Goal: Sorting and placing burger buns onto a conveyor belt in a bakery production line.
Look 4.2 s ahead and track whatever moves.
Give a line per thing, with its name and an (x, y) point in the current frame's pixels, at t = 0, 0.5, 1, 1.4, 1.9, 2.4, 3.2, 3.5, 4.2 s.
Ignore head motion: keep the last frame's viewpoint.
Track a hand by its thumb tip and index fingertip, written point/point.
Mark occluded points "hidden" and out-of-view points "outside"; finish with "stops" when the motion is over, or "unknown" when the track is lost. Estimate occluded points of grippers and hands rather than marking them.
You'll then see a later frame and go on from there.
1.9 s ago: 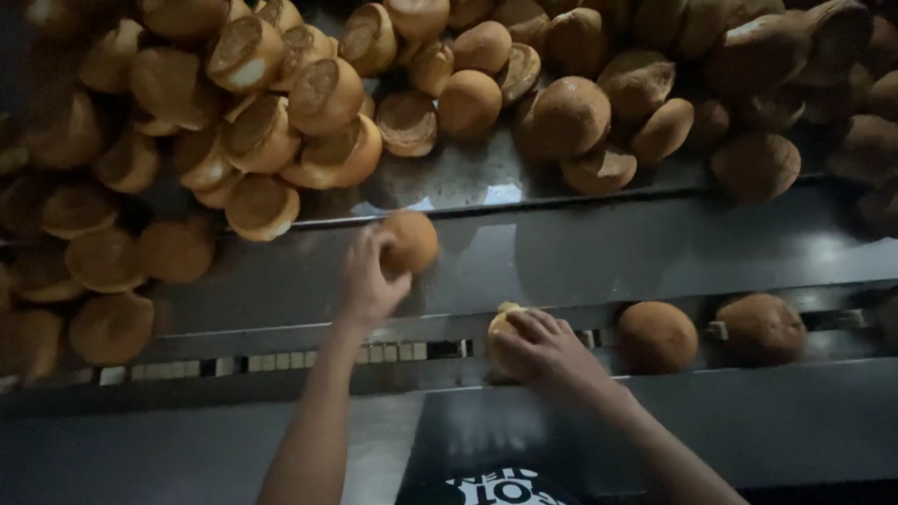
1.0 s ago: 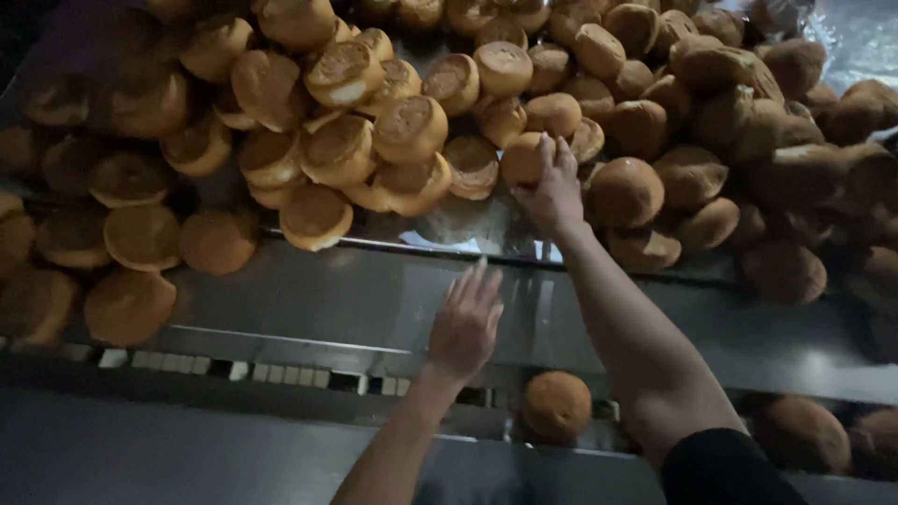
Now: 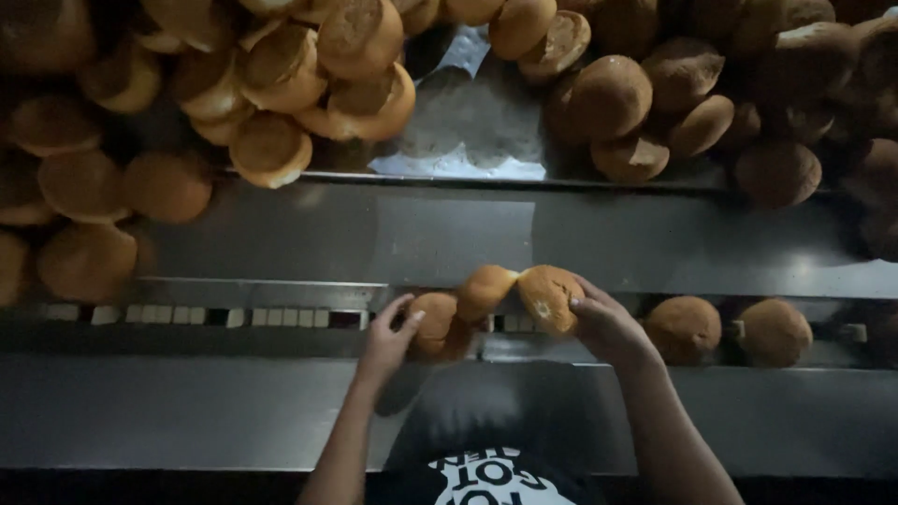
golden burger bun: (435, 325) (624, 442) (624, 442) (624, 442) (624, 442) (624, 442) hidden hidden hidden
small golden bun: (485, 292) (454, 320) (405, 361) (426, 494) (426, 494) (426, 494) (426, 494) hidden hidden
golden burger bun: (550, 297) (602, 428) (689, 374) outside outside outside hidden hidden hidden
golden burger bun: (372, 102) (372, 102) (372, 102) (407, 172) (460, 242) (515, 337) (516, 393) stops
golden burger bun: hidden hidden (362, 183) (362, 183) (375, 175) (368, 339) (338, 399) stops
golden burger bun: (271, 150) (271, 150) (271, 150) (271, 150) (271, 150) (271, 150) (291, 212) (322, 222) (538, 336)
golden burger bun: (167, 187) (167, 187) (167, 187) (167, 187) (167, 187) (167, 187) (116, 220) (133, 218) (205, 354)
left hand: (422, 316)/(412, 298) (434, 328)/(446, 289) (417, 364)/(434, 329) (403, 283)/(385, 244) (385, 181)/(362, 157) (374, 311)/(353, 317) (187, 251)/(106, 210) (172, 244)/(131, 196) (247, 373)/(254, 324)
right hand: (568, 302)/(554, 268) (598, 391)/(588, 325) (668, 325)/(701, 293) (425, 205)/(413, 141) (501, 222)/(488, 233) (545, 333)/(553, 316) (272, 252)/(260, 195) (303, 229)/(318, 191) (553, 312)/(570, 312)

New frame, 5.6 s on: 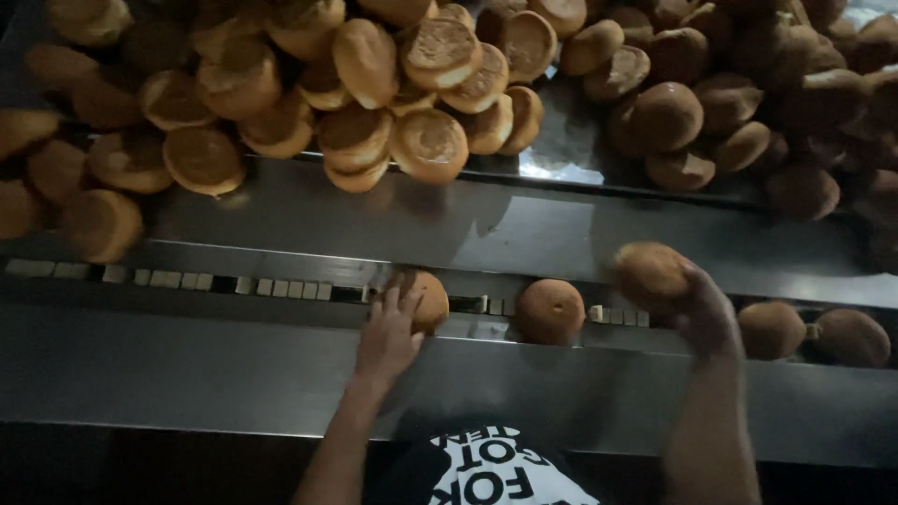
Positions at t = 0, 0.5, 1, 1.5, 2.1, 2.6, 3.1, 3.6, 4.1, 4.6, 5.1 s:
golden burger bun: (418, 300) (741, 297) (741, 297) (741, 297) (741, 297) (741, 297) (741, 297) (741, 297) hidden hidden hidden
golden burger bun: (654, 276) outside outside outside outside hidden hidden hidden hidden hidden hidden
brown burger bun: (681, 170) (681, 170) (677, 164) (642, 229) (758, 327) (758, 327) (758, 327) (758, 327) (758, 327) (758, 327) hidden
golden burger bun: (429, 144) (429, 144) (444, 140) (408, 132) (416, 223) (412, 209) (453, 270) (439, 237) (502, 267) (591, 310) (636, 320)
golden burger bun: hidden hidden hidden (486, 94) (486, 94) (566, 278) (865, 357) stops
golden burger bun: hidden hidden hidden hidden hidden hidden (499, 265) (569, 316) (824, 345) stops
golden burger bun: hidden hidden hidden hidden hidden hidden hidden hidden (433, 234) (459, 246) (504, 228)
left hand: (418, 335)/(419, 291) (442, 278)/(426, 245) (450, 179)/(438, 133) (411, 143)/(383, 128) (400, 220)/(399, 223) (401, 195)/(377, 211) (457, 247)/(437, 245) (398, 222)/(400, 214) (479, 254)/(468, 240) (480, 291)/(473, 239) (481, 240)/(463, 188)
right hand: (674, 276)/(660, 276) (745, 317)/(754, 315) (656, 189)/(686, 154) (617, 218)/(597, 215) (505, 280)/(522, 218) (577, 257)/(569, 274) (544, 290)/(561, 251) (562, 308)/(554, 299) (539, 306)/(558, 247) (586, 300)/(596, 294) (602, 296)/(621, 267)

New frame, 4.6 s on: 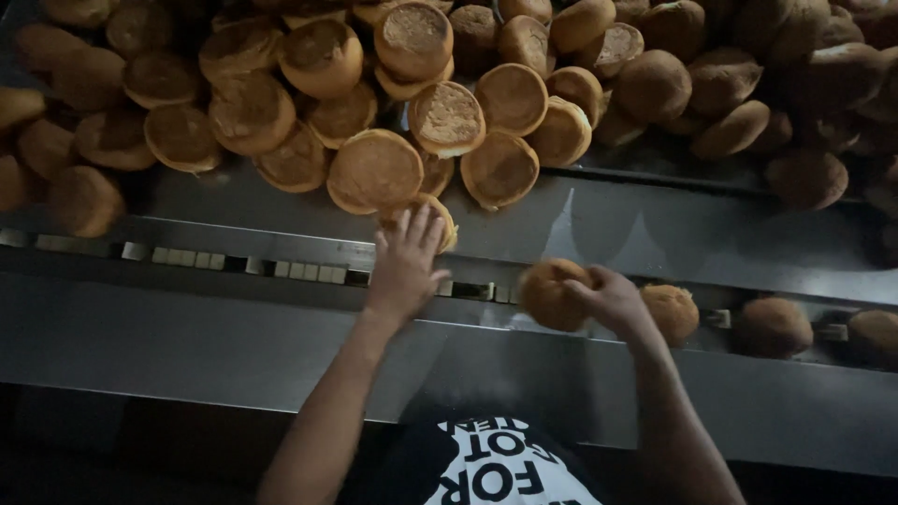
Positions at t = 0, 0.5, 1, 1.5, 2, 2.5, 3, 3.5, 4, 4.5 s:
golden burger bun: (557, 293) (596, 302) (649, 332) (649, 332) (649, 332) hidden hidden hidden hidden hidden
golden burger bun: (421, 224) (444, 200) (472, 270) (470, 307) (394, 311) (394, 311) (394, 311) (394, 311) (394, 311) hidden
golden burger bun: (375, 171) (375, 171) (382, 295) (349, 281) (247, 292) stops
golden burger bun: hidden hidden (355, 181) (355, 181) (355, 181) (279, 155) (279, 180) (405, 284) (768, 292) (768, 292)
golden burger bun: hidden hidden (414, 162) (414, 162) (414, 162) (323, 169) (353, 222) (489, 297) (533, 274) (533, 274)
golden burger bun: hidden hidden hidden hidden hidden hidden (411, 172) (411, 172) (406, 170) (386, 192)
golden burger bun: (500, 170) (500, 170) (500, 170) (500, 170) (500, 170) (500, 170) (500, 170) (500, 170) (498, 167) (484, 188)
left hand: (450, 273)/(443, 220) (439, 218)/(421, 163) (346, 269)/(358, 281) (366, 248)/(359, 257) (309, 223)/(286, 186) (282, 194)/(265, 148) (265, 192)/(283, 190) (393, 276)/(386, 267) (438, 216)/(421, 152) (363, 201)/(378, 212)
right hand: (561, 284)/(574, 279) (575, 280)/(595, 250) (495, 277)/(496, 212) (501, 301)/(522, 273) (421, 272)/(428, 233) (332, 196)/(358, 162) (422, 194)/(421, 197) (555, 273)/(562, 267) (466, 215)/(483, 153) (479, 183)/(486, 175)

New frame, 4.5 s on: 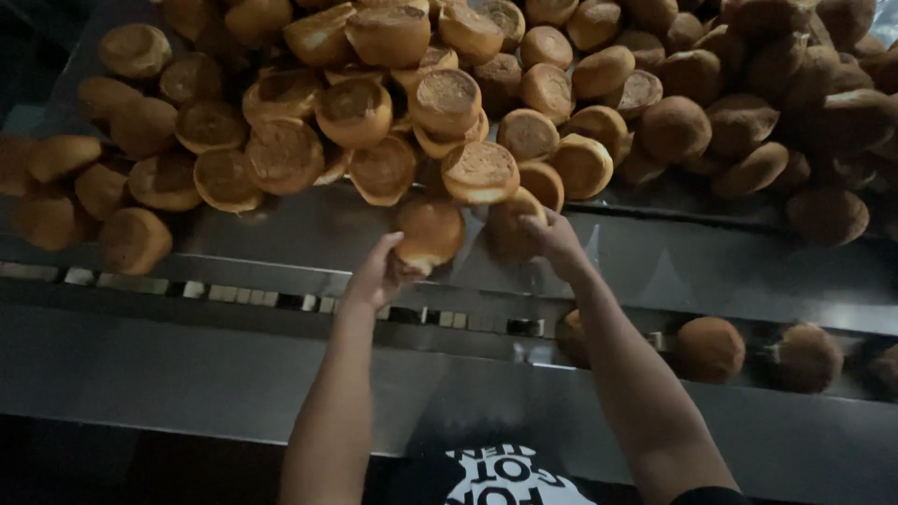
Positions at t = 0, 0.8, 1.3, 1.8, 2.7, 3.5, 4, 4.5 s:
golden burger bun: (428, 231) (527, 289) (632, 331) (632, 331) (632, 331) (632, 331) hidden hidden
golden burger bun: (516, 224) (567, 288) (680, 330) (692, 342) (796, 361) hidden hidden hidden
golden burger bun: hidden (459, 259) (448, 302) (498, 311) (604, 340) stops
golden burger bun: hidden hidden (476, 251) (476, 251) (471, 324) (522, 324) stops
golden burger bun: (480, 171) (480, 171) (480, 171) (480, 171) (455, 195) (425, 207) (433, 288) (824, 341)
golden burger bun: (383, 168) (383, 168) (383, 168) (383, 168) (383, 168) (383, 168) (366, 177) (351, 202)
left hand: (403, 238)/(416, 248) (520, 331)/(538, 256) (448, 345)/(440, 275) (506, 350)/(516, 309) (449, 211)/(471, 186) (436, 224)/(430, 210) (392, 209)/(374, 176) (355, 220)/(344, 184)
right hand: (513, 221)/(518, 213) (569, 271)/(557, 275) (699, 302)/(691, 312) (726, 305)/(732, 300) (498, 307)/(502, 298) (444, 227)/(452, 190) (475, 278)/(468, 269) (552, 214)/(573, 192)

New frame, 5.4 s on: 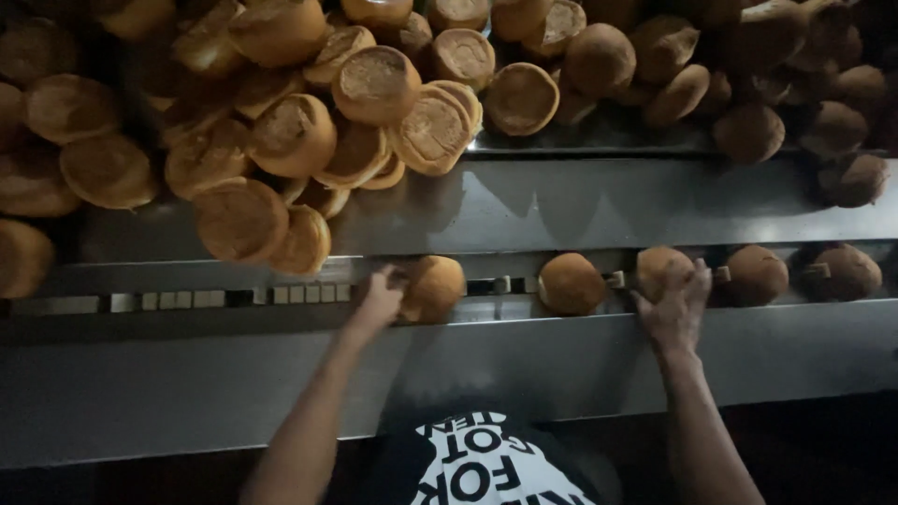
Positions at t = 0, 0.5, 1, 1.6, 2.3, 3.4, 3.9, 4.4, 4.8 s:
golden burger bun: (432, 288) (644, 273) (644, 273) (644, 273) (644, 273) hidden hidden hidden hidden
golden burger bun: (664, 274) (819, 269) (819, 269) (819, 269) hidden hidden hidden hidden hidden
golden burger bun: (521, 98) (521, 98) (524, 95) (538, 290) (562, 411) (562, 411) hidden hidden hidden
golden burger bun: (431, 130) (431, 130) (436, 120) (403, 187) (347, 349) (283, 439) stops
golden burger bun: hidden hidden hidden (455, 196) (519, 293) (447, 413) stops
golden burger bun: hidden hidden hidden hidden (408, 258) (359, 293) (413, 306) (660, 306) (660, 306)
golden burger bun: hidden hidden hidden hidden hidden (263, 263) (351, 322) (408, 318) (408, 318)
golden burger bun: hidden hidden hidden hidden (345, 224) (345, 224) (345, 224) (396, 264) (412, 296)
left hand: (401, 286)/(399, 265) (450, 232)/(439, 176) (438, 158)/(424, 128) (374, 179)/(380, 173) (369, 325)/(353, 314) (315, 242)/(306, 218) (291, 266)/(331, 262) (372, 281)/(356, 263) (379, 212)/(354, 196)
right hand: (633, 294)/(670, 259) (690, 243)/(700, 237) (528, 128)/(527, 105) (553, 265)/(577, 246) (525, 261)/(531, 250) (401, 271)/(401, 254) (444, 272)/(464, 238) (430, 272)/(435, 243) (465, 260)/(464, 266)

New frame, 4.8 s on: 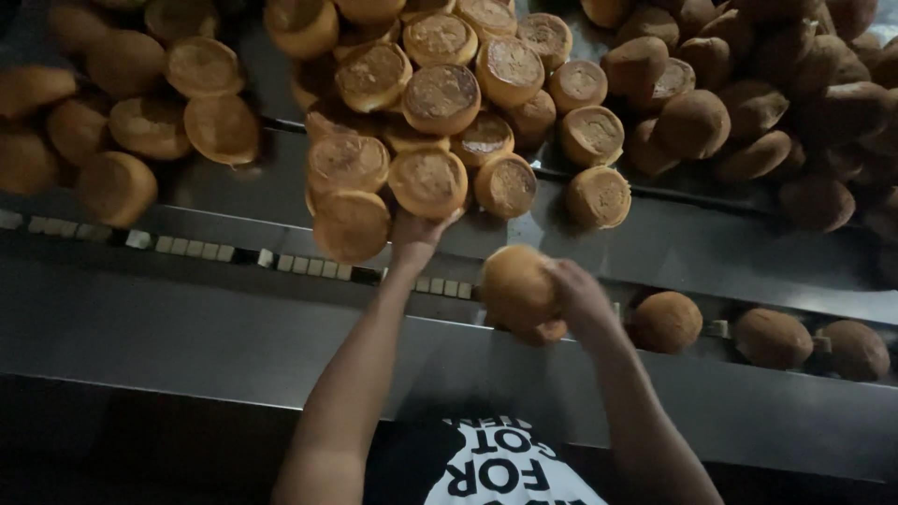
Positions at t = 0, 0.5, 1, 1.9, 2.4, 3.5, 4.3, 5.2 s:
golden burger bun: (519, 288) (660, 304) (791, 346) (791, 346) hidden hidden hidden hidden
golden burger bun: (425, 217) (450, 249) (463, 296) (556, 313) (556, 313) hidden hidden hidden
golden burger bun: (352, 224) (352, 224) (352, 224) (341, 233) (336, 223) (447, 289) (556, 296) hidden
golden burger bun: (599, 196) (599, 196) (599, 196) (549, 251) (632, 290) hidden hidden hidden
golden burger bun: hidden hidden hidden (549, 201) (549, 201) (533, 268) (615, 297) (684, 325)
golden burger bun: (505, 185) (505, 185) (505, 185) (505, 185) (505, 185) (505, 185) (505, 185) (548, 180)
left hand: (464, 211)/(440, 192) (432, 226)/(431, 228) (458, 324)/(458, 295) (364, 258)/(336, 201) (329, 195)/(324, 193) (474, 271)/(442, 282) (594, 340)/(629, 284) (508, 277)/(507, 236)
right hand: (542, 268)/(536, 274) (622, 336)/(635, 317) (498, 340)/(495, 296) (554, 248)/(561, 241) (543, 271)/(550, 289) (565, 296)/(555, 280) (620, 332)/(629, 316) (503, 226)/(515, 173)

